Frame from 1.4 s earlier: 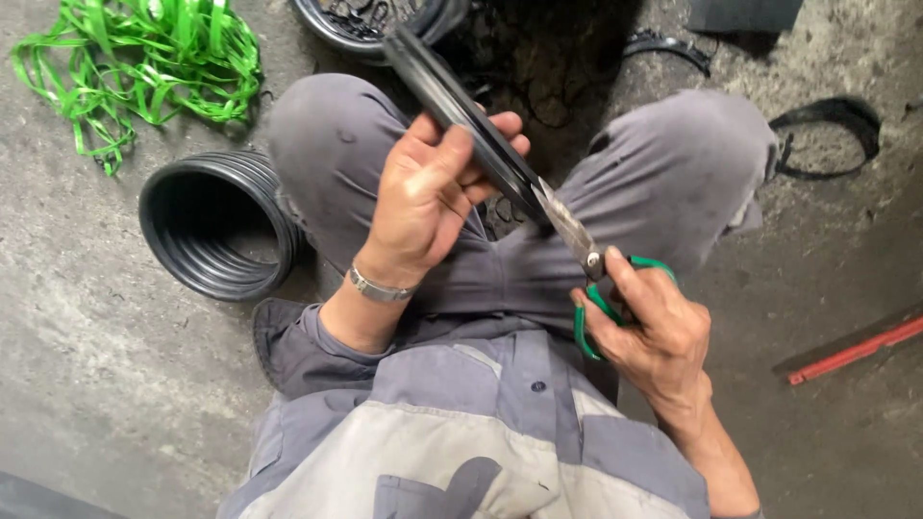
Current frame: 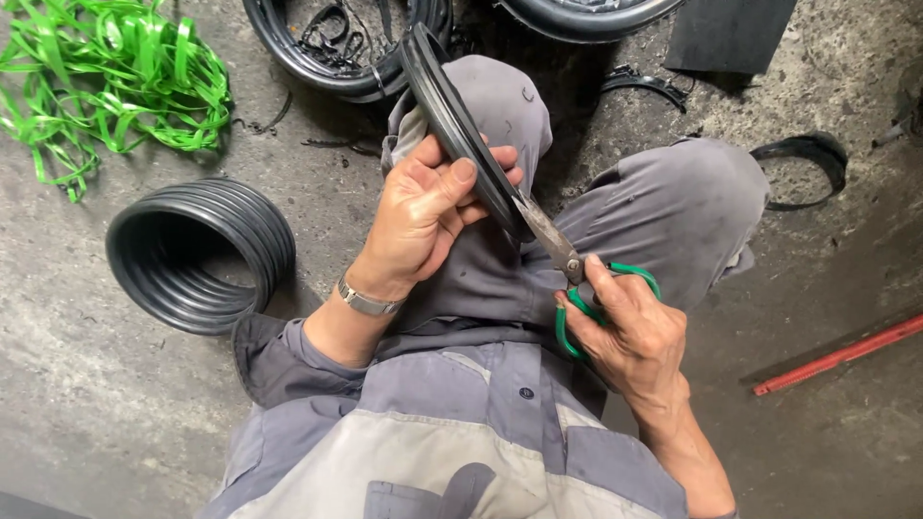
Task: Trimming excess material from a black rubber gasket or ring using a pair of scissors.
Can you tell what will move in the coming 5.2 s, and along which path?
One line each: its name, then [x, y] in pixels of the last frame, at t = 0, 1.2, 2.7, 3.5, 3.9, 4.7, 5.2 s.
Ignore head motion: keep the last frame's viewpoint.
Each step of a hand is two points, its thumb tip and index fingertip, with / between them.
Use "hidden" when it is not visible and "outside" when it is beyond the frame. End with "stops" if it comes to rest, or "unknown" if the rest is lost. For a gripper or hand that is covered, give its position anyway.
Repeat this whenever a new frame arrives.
black rubber ring: [464, 133] [456, 149] [459, 156] [451, 163] [455, 168] [456, 165] [449, 147]
green-handled scissors: [574, 270] [553, 255] [566, 268] [558, 259] [551, 250] [538, 232] [616, 193]
left hand: [464, 162]/[484, 142] [463, 178]/[479, 150] [440, 154]/[465, 141] [450, 172]/[467, 148] [459, 181]/[475, 155] [470, 187]/[485, 165] [510, 245]/[518, 199]
right hand: [563, 298]/[591, 256] [545, 291]/[568, 242] [556, 301]/[581, 255] [551, 295]/[572, 247] [548, 289]/[566, 238] [537, 277]/[552, 220] [590, 232]/[625, 173]

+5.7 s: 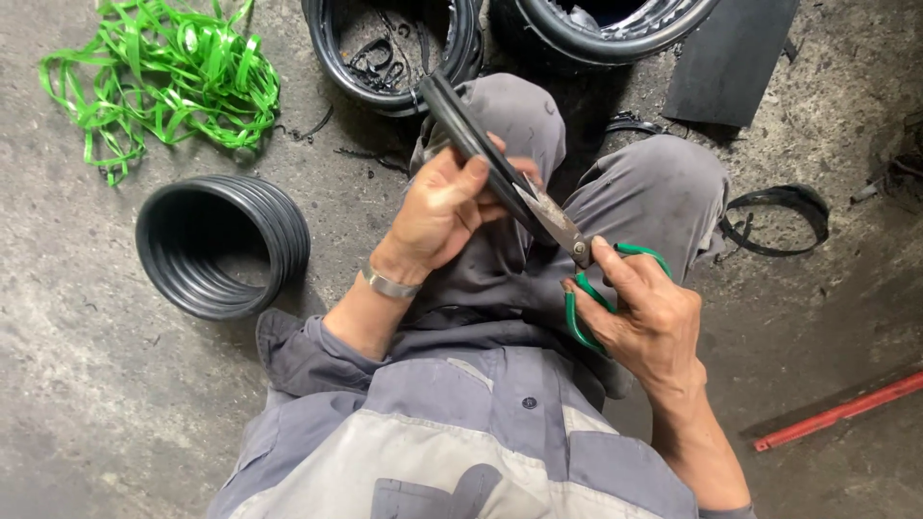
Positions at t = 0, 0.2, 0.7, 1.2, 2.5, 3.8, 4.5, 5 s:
black rubber ring: [487, 156] [464, 142] [484, 159] [484, 159] [495, 151] [476, 161] stops
green-handled scissors: [580, 251] [578, 247] [573, 243] [567, 237] [563, 208] [570, 261] [562, 256] [553, 248]
left hand: [480, 160]/[505, 145] [473, 164]/[491, 147] [487, 177]/[508, 158] [495, 185]/[513, 167] [478, 161]/[505, 131] [486, 181]/[500, 159] stops
right hand: [570, 285]/[596, 236] [571, 281]/[595, 234] [567, 281]/[589, 236] [562, 275]/[584, 226] [543, 251]/[567, 199] [563, 294]/[584, 250] [555, 294]/[575, 246] [546, 285]/[565, 238]

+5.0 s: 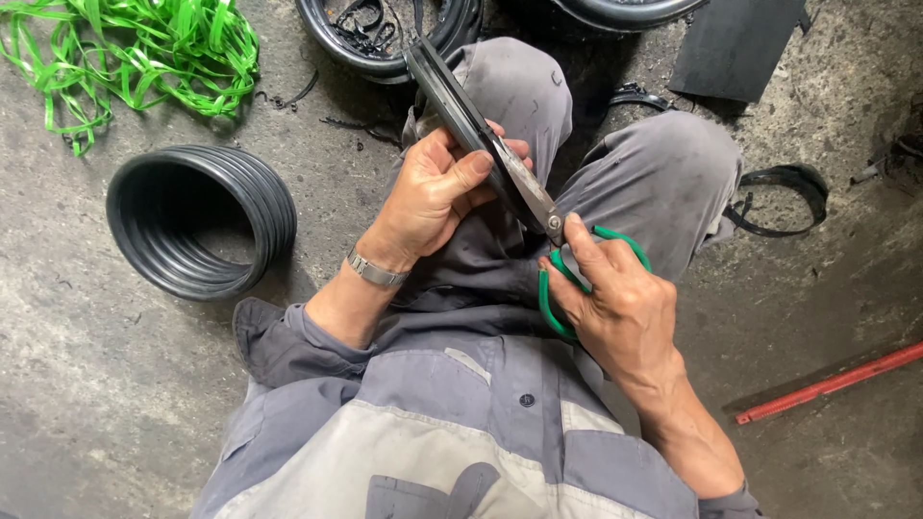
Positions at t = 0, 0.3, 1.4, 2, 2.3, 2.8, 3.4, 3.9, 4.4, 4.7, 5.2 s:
black rubber ring: [472, 137] [473, 140] [476, 152] [496, 154] [485, 154] [486, 150] [481, 149] [490, 153] [495, 167] [489, 163] [485, 156]
green-handled scissors: [555, 226] [549, 217] [583, 261] [606, 267] [577, 266] [580, 259] [570, 245] [558, 222] [562, 211] [584, 237] [579, 267]
left hand: [484, 155]/[496, 130] [486, 159]/[498, 135] [476, 168]/[502, 155] [484, 171]/[514, 160] [497, 193]/[521, 176] [504, 194]/[521, 167] [501, 193]/[519, 177] [511, 199]/[526, 184] [498, 202]/[512, 151] [469, 159]/[492, 144] [478, 168]/[501, 154]
right hand: [547, 265]/[569, 216] [544, 259]/[564, 209] [571, 296]/[601, 247] [590, 300]/[625, 254] [565, 299]/[595, 254] [569, 294]/[595, 247] [566, 285]/[587, 237] [552, 264]/[576, 210] [544, 241]/[557, 189] [565, 274]/[597, 227] [570, 302]/[595, 259]

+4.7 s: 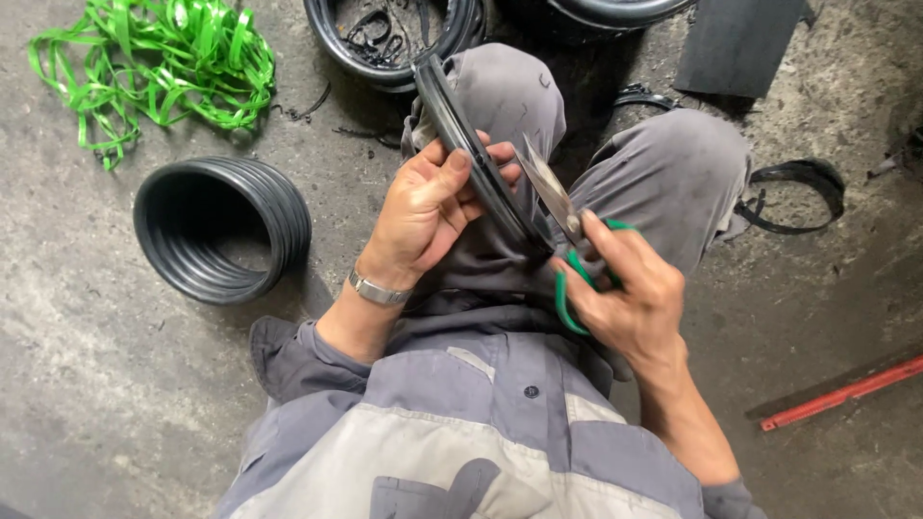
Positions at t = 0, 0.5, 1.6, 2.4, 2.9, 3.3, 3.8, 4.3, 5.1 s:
black rubber ring: [477, 159] [473, 152] [469, 153] [488, 157] [492, 168] [476, 155] [475, 154] [474, 153] [503, 147]
green-handled scissors: [574, 228] [571, 258] [555, 242] [586, 251] [591, 259] [589, 265] [576, 258] [567, 249] [610, 167]
left hand: [457, 156]/[480, 140] [466, 164]/[489, 149] [469, 166]/[486, 148] [493, 187]/[506, 157] [505, 207]/[508, 163] [471, 172]/[490, 156] [478, 180]/[497, 162] [484, 184]/[498, 163] [543, 237]/[556, 217]
right hand: [558, 266]/[586, 216] [564, 293]/[585, 248] [550, 281]/[570, 231] [576, 287]/[602, 237] [577, 295]/[603, 246] [579, 297]/[604, 253] [570, 292]/[591, 246] [563, 288]/[584, 240] [591, 196]/[605, 144]

